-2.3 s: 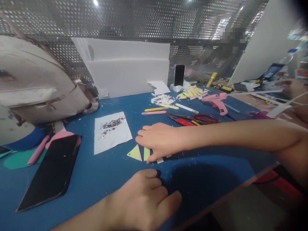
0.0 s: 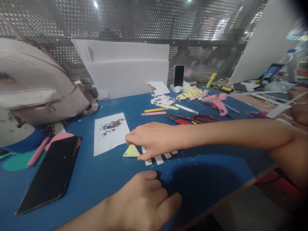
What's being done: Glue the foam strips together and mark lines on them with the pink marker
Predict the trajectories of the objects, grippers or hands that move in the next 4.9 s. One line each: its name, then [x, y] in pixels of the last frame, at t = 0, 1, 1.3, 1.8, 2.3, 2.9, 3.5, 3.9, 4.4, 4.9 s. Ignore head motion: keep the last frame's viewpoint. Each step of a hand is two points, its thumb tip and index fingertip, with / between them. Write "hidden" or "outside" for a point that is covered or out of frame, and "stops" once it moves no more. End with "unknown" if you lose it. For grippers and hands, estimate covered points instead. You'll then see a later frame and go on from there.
triangular foam piece with a dot: [132, 151] [131, 157] [132, 154] [134, 160] [136, 141] [135, 158] stops
white and yellow-green foam strip: [147, 160] [147, 160] [147, 160] [147, 160] [147, 160] [147, 160] [147, 160] [142, 144] stops
right hand: [139, 158]/[135, 147] [133, 164]/[130, 151] [127, 172]/[129, 147] [136, 170]/[126, 158] [143, 138]/[130, 132] [139, 168]/[127, 159] [146, 169]/[136, 145] [147, 152]/[135, 137] [145, 156]/[137, 141] [149, 156]/[132, 139]

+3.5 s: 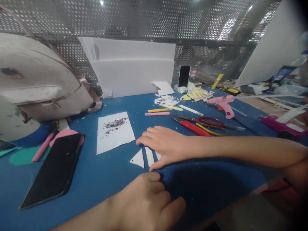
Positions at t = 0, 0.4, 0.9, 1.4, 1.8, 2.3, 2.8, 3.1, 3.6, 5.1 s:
white and yellow-green foam strip: [150, 157] [147, 145] [145, 148] [145, 146] [145, 137] [151, 131] [149, 155] stops
white and yellow-green foam strip: [158, 155] [158, 155] [158, 155] [158, 155] [158, 155] [158, 155] [158, 155] [158, 155] [161, 150] [157, 137]
right hand: [149, 170]/[139, 146] [152, 153]/[139, 137] [149, 157]/[141, 141] [152, 157]/[136, 139] [152, 141]/[138, 131] [147, 129]/[145, 133] [152, 155]/[146, 158] [154, 159]/[145, 161] [162, 158]/[150, 141] [166, 145]/[150, 128]

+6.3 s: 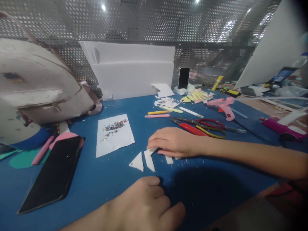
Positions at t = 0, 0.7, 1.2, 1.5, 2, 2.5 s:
triangular foam piece with a dot: [138, 162] [138, 162] [137, 161] [135, 146] [134, 156] [138, 164]
white and yellow-green foam strip: [154, 150] [158, 161] stops
left hand: [178, 211]/[181, 209] [177, 210]/[178, 209] [176, 211]/[177, 211] [176, 214]/[177, 211] stops
right hand: [160, 153]/[150, 151] [162, 157]/[155, 163] [142, 173]/[138, 155] [141, 151]/[134, 150] [143, 165]/[136, 154] [144, 175]/[138, 159]

